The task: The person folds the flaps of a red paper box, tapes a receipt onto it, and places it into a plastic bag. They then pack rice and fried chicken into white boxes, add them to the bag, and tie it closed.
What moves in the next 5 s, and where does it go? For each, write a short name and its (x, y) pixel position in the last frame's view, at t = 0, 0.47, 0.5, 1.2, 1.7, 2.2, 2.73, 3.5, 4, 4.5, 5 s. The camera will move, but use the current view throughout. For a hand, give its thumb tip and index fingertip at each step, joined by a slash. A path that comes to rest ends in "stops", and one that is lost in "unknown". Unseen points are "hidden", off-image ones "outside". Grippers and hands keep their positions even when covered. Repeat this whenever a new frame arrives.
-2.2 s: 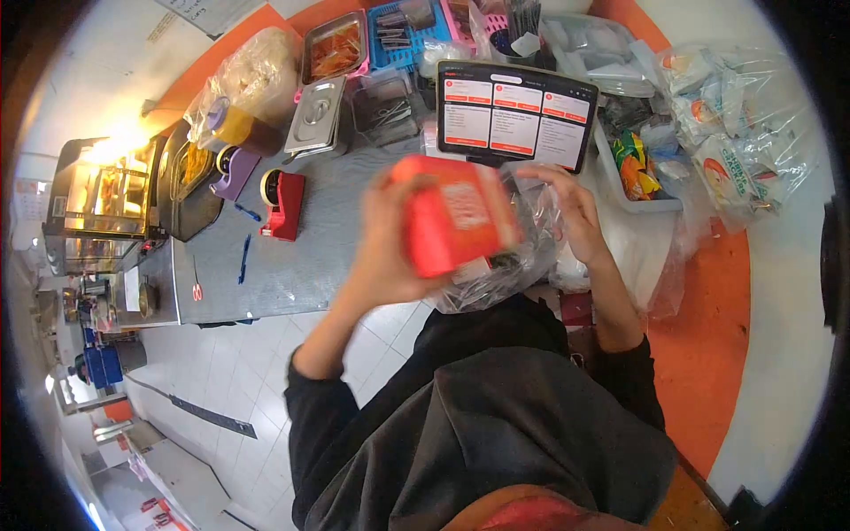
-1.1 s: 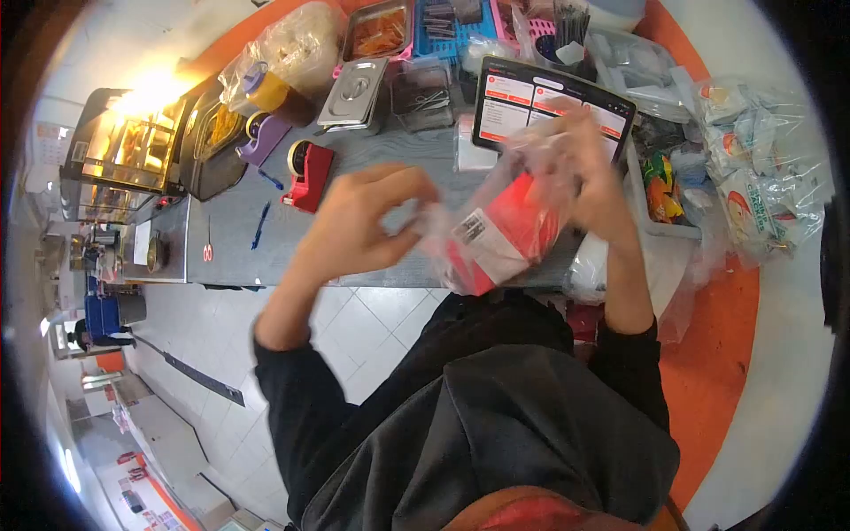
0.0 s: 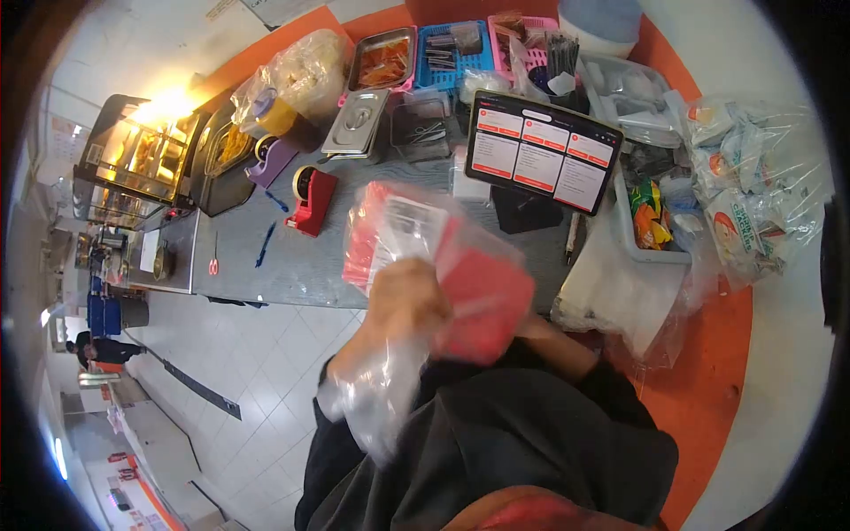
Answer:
plain red paper box: (481, 299) (433, 273) (416, 276) (402, 219) (410, 201) stops
red paper box with white label: (396, 236) (381, 236) (389, 218) (370, 272) (398, 269) stops
clear plastic bag: (425, 279) (406, 259) (405, 259) (373, 244) (386, 241) (402, 236) (403, 230) (402, 230) (403, 220) (402, 224) (414, 237)
twist tie: hidden hidden hidden hidden (385, 112) (432, 248) (390, 231) (389, 230) (403, 221) (400, 231) hidden
left hand: (427, 327)/(422, 307) (368, 230)/(363, 222) (375, 230)/(372, 221) (374, 252)/(376, 248) (377, 248)/(383, 234) (392, 241)/(393, 227) (385, 228)/(386, 215) (386, 236)/(380, 218) (383, 260)/(375, 251) (391, 239)/(393, 234) (350, 272)/(348, 261)
right hand: (498, 290)/(465, 272) (468, 246)/(442, 237) (462, 262)/(441, 248) (424, 137)/(421, 136) (397, 105)/(402, 100) (418, 241)/(423, 233) (403, 249)/(394, 233) (400, 248)/(394, 234) (413, 230)/(414, 225) (411, 236)/(416, 224) (449, 222)/(496, 174)

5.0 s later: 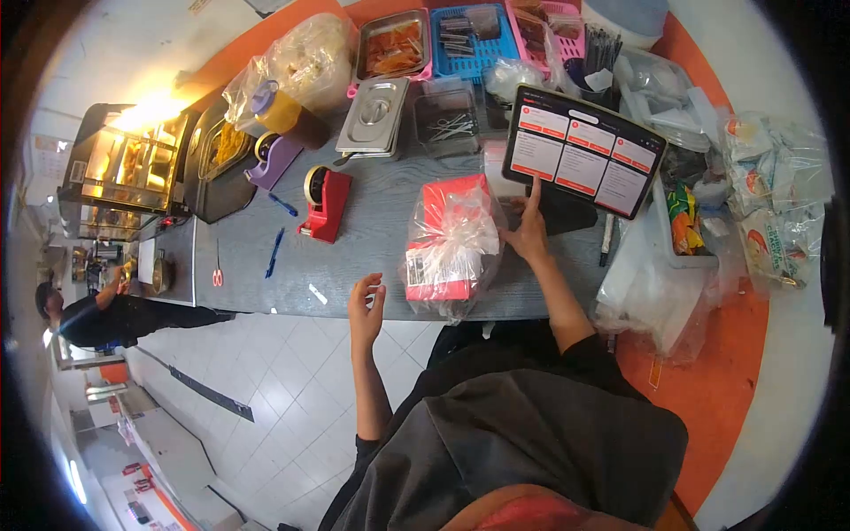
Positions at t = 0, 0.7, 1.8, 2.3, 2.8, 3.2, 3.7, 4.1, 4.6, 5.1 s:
plain red paper box: (454, 202) (442, 204) (444, 211) (441, 379) outside outside outside stops
red paper box with white label: (442, 272) (419, 273) (424, 274) (377, 420) outside outside outside outside stops
clear plastic bag: (452, 246) (434, 238) (451, 242) (419, 399) outside outside outside stops
strip of clear tape: hidden (306, 229) (291, 248) hidden hidden hidden hidden hidden hidden hidden
left hand: (382, 287)/(379, 275) (307, 218)/(312, 223) (306, 245)/(280, 232) (269, 243)/(260, 224) (413, 529)/(433, 530) outside outside outside outside outside
right hand: (489, 229)/(538, 177) (424, 241)/(450, 211) (450, 235)/(465, 216) (402, 430)/(411, 437) outside outside outside outside outside outside

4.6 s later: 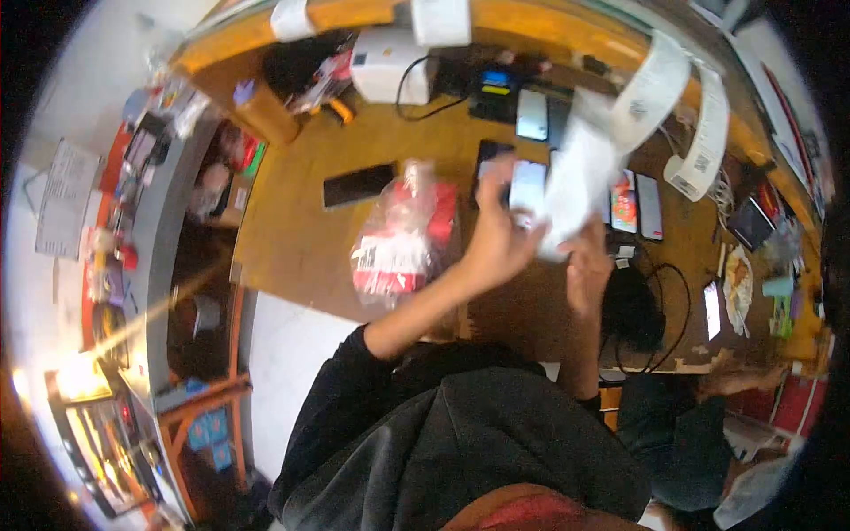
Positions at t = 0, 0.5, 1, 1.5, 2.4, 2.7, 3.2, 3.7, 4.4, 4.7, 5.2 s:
plain red paper box: (428, 210) (428, 210) (428, 210) (428, 210) (421, 206) (392, 187) (443, 246) (452, 245) stops
red paper box with white label: (392, 263) (392, 263) (392, 263) (392, 263) (369, 246) (323, 240) (366, 259) (379, 247) stops
clear plastic bag: (402, 239) (402, 239) (402, 239) (402, 239) (368, 220) (336, 196) (396, 233) (410, 240) stops
long white receipt: (578, 175) (437, 288) (430, 294) (388, 294) (337, 292) (310, 281) (325, 255) (350, 243) stops
left hand: (539, 213)/(497, 159) (351, 272)/(348, 265) (362, 280)/(353, 277) (306, 267)/(290, 266) (357, 345)/(307, 329) (380, 309)/(360, 296) (312, 250)/(310, 240) (322, 266)/(316, 260) (301, 341)/(306, 334) (267, 386)/(271, 378) (214, 375)/(220, 366)
right hand: (560, 253)/(557, 244) (425, 313)/(410, 263) (449, 303)/(445, 295) (400, 325)/(385, 323) (361, 224)/(358, 202) (318, 224)/(321, 202) (373, 238)/(384, 225) (479, 192)/(500, 169) (424, 260)/(427, 223) (267, 343)/(260, 324) (213, 323)/(212, 310)

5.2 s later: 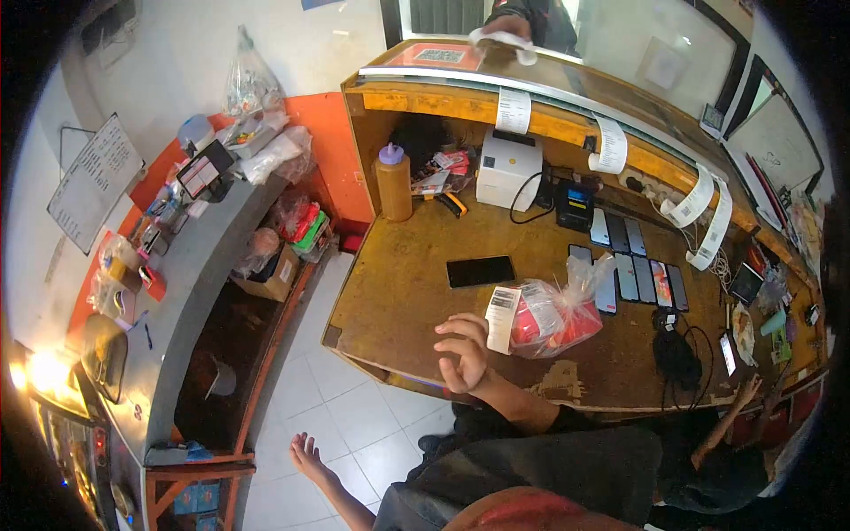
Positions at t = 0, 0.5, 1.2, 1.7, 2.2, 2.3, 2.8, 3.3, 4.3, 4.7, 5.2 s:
left hand: (295, 444)/(298, 436) (314, 400)/(319, 395) (349, 351)/(353, 356) (288, 426)/(293, 421) (238, 521)/(237, 514) (217, 518)/(213, 501) (134, 488)/(135, 480) outside/(137, 530) outside outside outside
right hand: (440, 358)/(440, 344) (545, 274)/(549, 264) (547, 322)/(522, 282) (529, 293)/(515, 239) (196, 488)/(177, 474) (215, 528)/(196, 520) (153, 413)/(151, 409) unknown

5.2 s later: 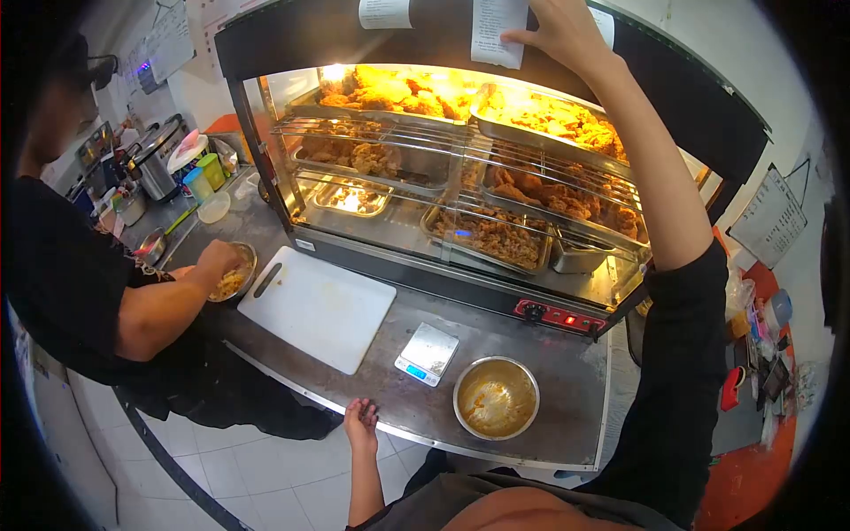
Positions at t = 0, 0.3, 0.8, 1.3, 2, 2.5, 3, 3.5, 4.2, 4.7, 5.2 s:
right hand: (515, 32)/outside (514, 34)/outside (514, 38)/outside (514, 40)/outside (515, 43)/outside (508, 40)/outside (509, 49)/outside (472, 47)/outside unknown

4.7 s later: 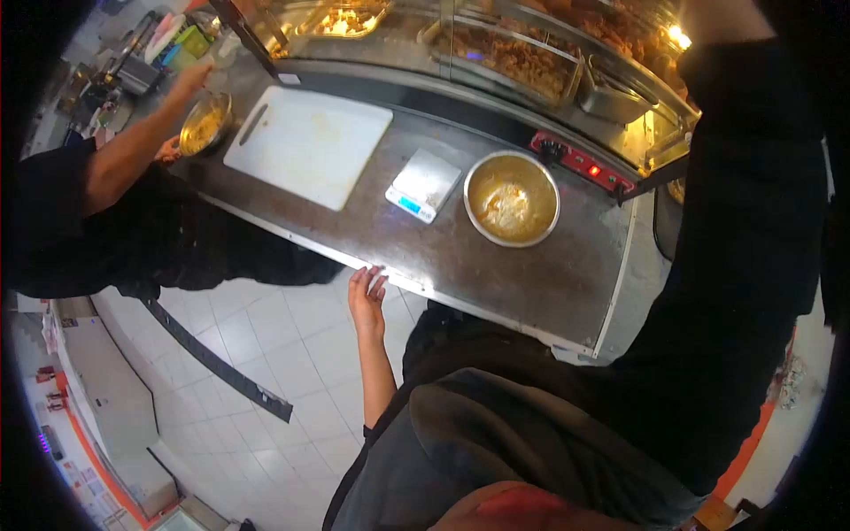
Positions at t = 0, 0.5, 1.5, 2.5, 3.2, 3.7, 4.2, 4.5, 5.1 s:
open paper box with white interior: hidden hidden hidden hidden hidden (85, 93) (85, 93) (90, 75) (85, 66)

